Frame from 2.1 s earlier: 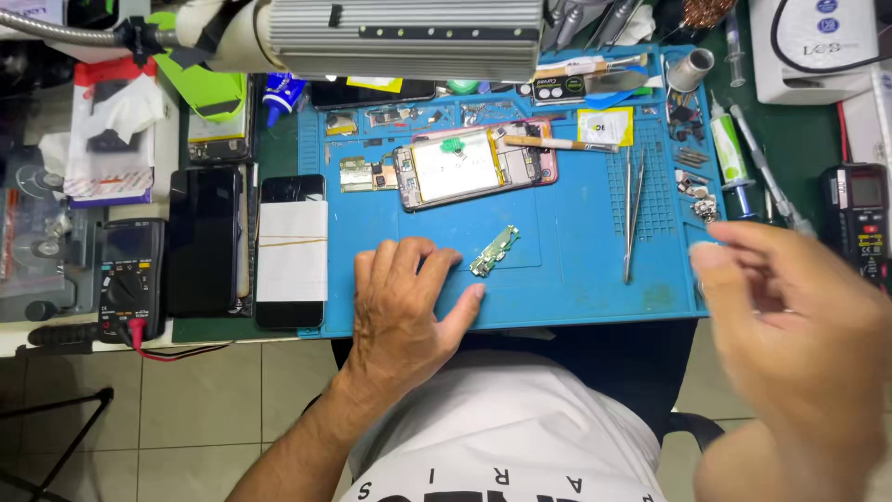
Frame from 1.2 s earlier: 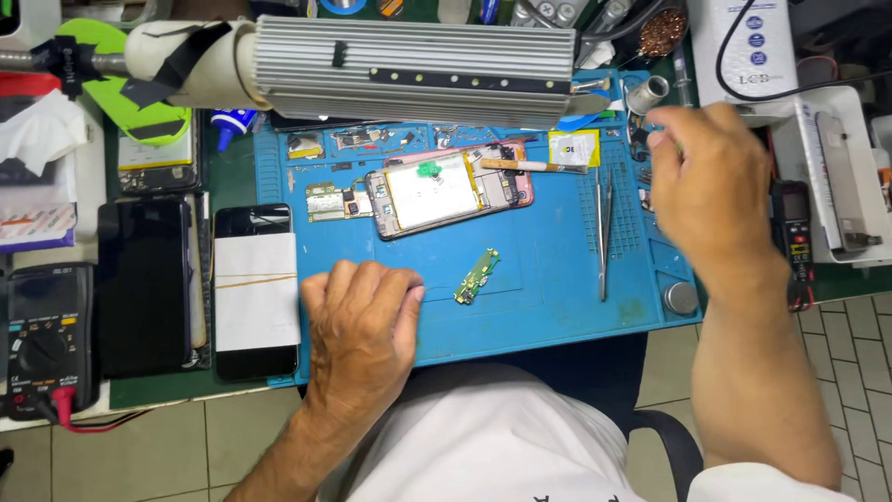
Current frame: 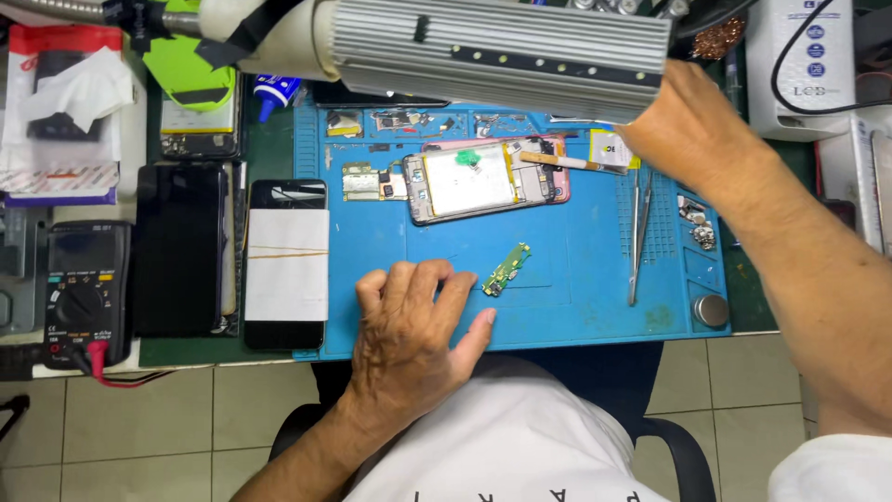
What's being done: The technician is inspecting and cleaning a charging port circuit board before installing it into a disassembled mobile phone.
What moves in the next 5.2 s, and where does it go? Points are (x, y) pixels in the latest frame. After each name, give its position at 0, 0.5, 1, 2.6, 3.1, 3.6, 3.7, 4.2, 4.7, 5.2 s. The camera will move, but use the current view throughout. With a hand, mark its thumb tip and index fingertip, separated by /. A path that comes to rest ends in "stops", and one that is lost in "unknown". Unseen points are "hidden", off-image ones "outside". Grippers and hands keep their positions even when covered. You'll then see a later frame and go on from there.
wooden-handled brush with white band: (569, 162) (569, 162) (569, 162) hidden hidden (748, 28) (731, 113) (576, 242) (574, 255) (574, 257)
wooden-handled tool with metal tip: outside (722, 13) hidden hidden hidden hidden hidden (563, 98) stops
left hand: (486, 312)/(466, 289) (492, 312)/(468, 289) (492, 311)/(466, 291) (492, 312)/(465, 290) (492, 311)/(466, 287) (482, 266)/(457, 272) (495, 263)/(461, 265) (507, 269)/(471, 257) (495, 261)/(469, 254) (493, 260)/(470, 257)
right hand: (629, 109)/(612, 99) (710, 40)/(697, 17) (651, 113)/(645, 108) unknown

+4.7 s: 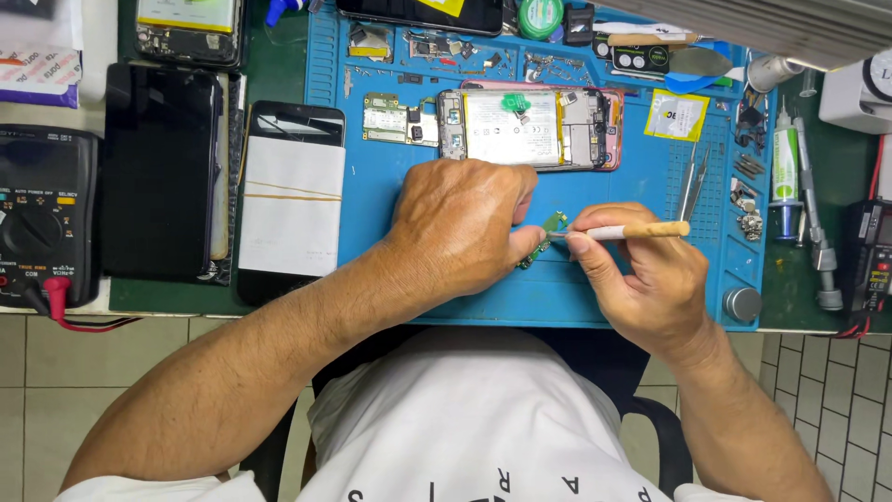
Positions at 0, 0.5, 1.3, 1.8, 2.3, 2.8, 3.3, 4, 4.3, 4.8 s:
wooden-handled brush with white band: (623, 231) (623, 234) (628, 237) (621, 237) (616, 252) (635, 237) (612, 240) (610, 251) (612, 236) (614, 234)
left hand: (532, 228)/(504, 218) (531, 227)/(506, 221) (528, 228)/(508, 227) (524, 223)/(503, 230) (523, 224)/(501, 231) (521, 233)/(496, 245) (521, 262)/(504, 270) stops
right hand: (577, 235)/(582, 232) (576, 237)/(577, 235) (580, 227)/(587, 232) (573, 229)/(578, 239) (566, 245)/(564, 245) (569, 243)/(569, 241) (559, 237)/(567, 243) stops

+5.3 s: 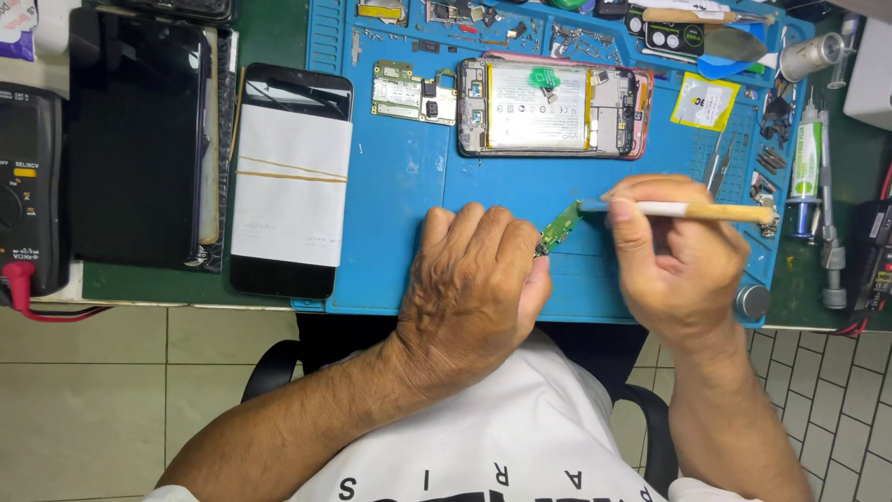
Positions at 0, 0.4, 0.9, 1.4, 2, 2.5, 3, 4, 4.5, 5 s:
wooden-handled brush with white band: (679, 211) (660, 228) (669, 255) (667, 258) (631, 252) (630, 259) (632, 252) (613, 270) (625, 276) (616, 279)
left hand: (539, 252)/(519, 262) (540, 255)/(522, 258) (534, 251)/(516, 250) (554, 205)/(547, 218) (576, 225)/(574, 198) (570, 225)/(573, 195) (569, 222)/(573, 194) (579, 227)/(573, 193) (570, 222)/(570, 193) (565, 239)/(575, 212)
right hand: (611, 208)/(616, 211) (600, 230)/(602, 223) (609, 250)/(607, 240) (618, 253)/(613, 241) (581, 256)/(581, 239) (577, 258)/(576, 243) (578, 259)/(575, 245) (569, 268)/(563, 252) (565, 276)/(559, 263) (567, 275)/(559, 259)

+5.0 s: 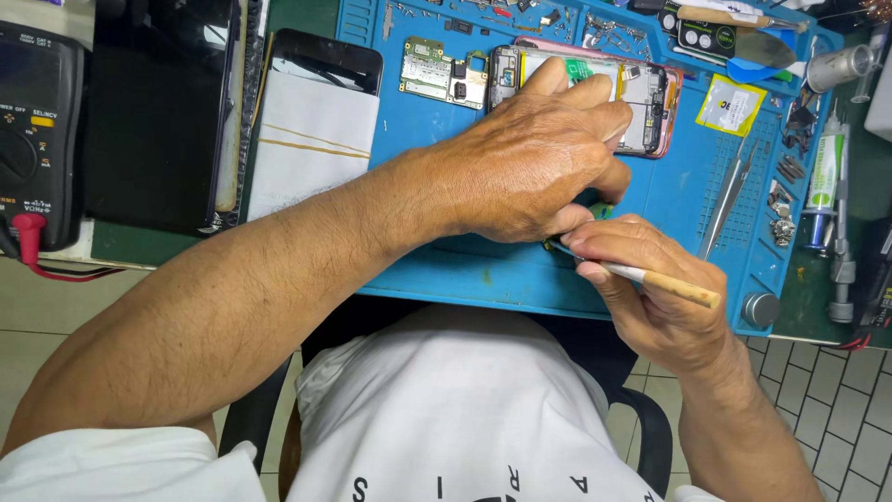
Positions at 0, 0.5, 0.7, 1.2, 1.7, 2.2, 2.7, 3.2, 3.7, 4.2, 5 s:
wooden-handled brush with white band: (638, 275) (617, 277) (613, 284) (614, 288) (651, 272) (639, 282) (656, 269) (668, 262) (654, 262) (663, 252) (732, 217)
left hand: (585, 233)/(597, 206) (577, 224)/(585, 195) (574, 225)/(585, 195) (574, 219)/(586, 194) (579, 221)/(584, 195) (572, 216)/(584, 193) (578, 214)/(585, 192) (580, 203)/(581, 195) (581, 203)/(579, 191) (580, 205)/(577, 195) (626, 181)/(581, 187)
right hand: (588, 267)/(580, 252) (575, 270)/(571, 258) (573, 273)/(567, 264) (571, 274)/(566, 265) (592, 261)/(589, 245) (577, 270)/(571, 253) (600, 254)/(597, 239) (597, 248)/(593, 241) (588, 245)/(585, 243) (594, 256)/(583, 259) (691, 243)/(686, 213)

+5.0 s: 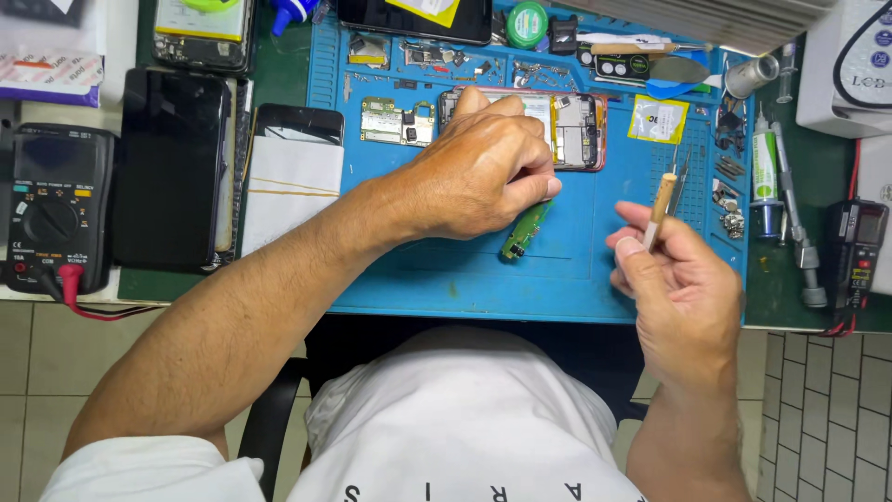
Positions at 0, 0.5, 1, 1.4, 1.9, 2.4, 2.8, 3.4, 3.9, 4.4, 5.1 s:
small green charging port circuit board: (527, 229) (537, 244) (549, 229) (515, 235) (513, 232) (512, 229) (510, 232) (522, 227) (521, 222) (525, 233) (517, 228)
wooden-handled brush with white band: (659, 212) (599, 221) (622, 212) (654, 221) (595, 218) (596, 216) (589, 223) (785, 196) (821, 148) (705, 45) hidden
left hand: (559, 192)/(522, 201) (574, 198)/(530, 218) (548, 259)/(520, 249) (501, 244)/(492, 238) (498, 240)/(494, 235) (497, 241)/(495, 233) (495, 244)/(494, 236) (508, 245)/(512, 220) (501, 238)/(506, 211) (506, 245)/(509, 216) (501, 241)/(509, 218)
right hand: (627, 239)/(622, 214) (561, 224)/(560, 232) (569, 219)/(566, 226) (624, 211)/(590, 204) (554, 210)/(548, 215) (551, 222)/(548, 227) (550, 223)/(543, 230) (749, 199)/(709, 223) (796, 157)/(802, 151) (718, 48)/(724, 25) (769, 18)/(774, 37)

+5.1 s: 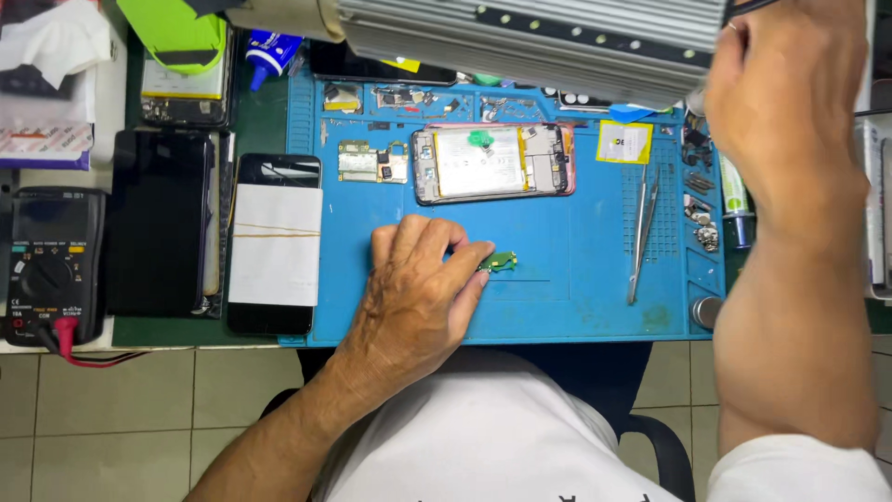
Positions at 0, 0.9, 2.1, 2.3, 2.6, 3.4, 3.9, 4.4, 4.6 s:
small green charging port circuit board: (495, 262) (480, 264) (460, 274) (471, 267) (488, 257) (456, 281) (493, 262) (501, 262) (516, 288)
small crumpled white tissue: hidden (495, 254) (482, 270) (452, 274) (453, 284) (465, 262) (744, 25) hidden hidden
left hand: (482, 274)/(487, 252) (485, 280)/(485, 241) (453, 281)/(447, 281) (432, 278)/(444, 274) (426, 275)/(442, 260) (428, 276)/(436, 269) (477, 281)/(459, 270) (481, 280)/(471, 259) (502, 291)/(494, 276)
right hand: (726, 47)/(731, 66) (522, 268)/(503, 250) (497, 280)/(480, 276) (477, 284)/(457, 268) (467, 304)/(451, 289) (490, 265)/(472, 259) (765, 16)/(773, 6) (624, 192)/(619, 151) (529, 310)/(527, 267)

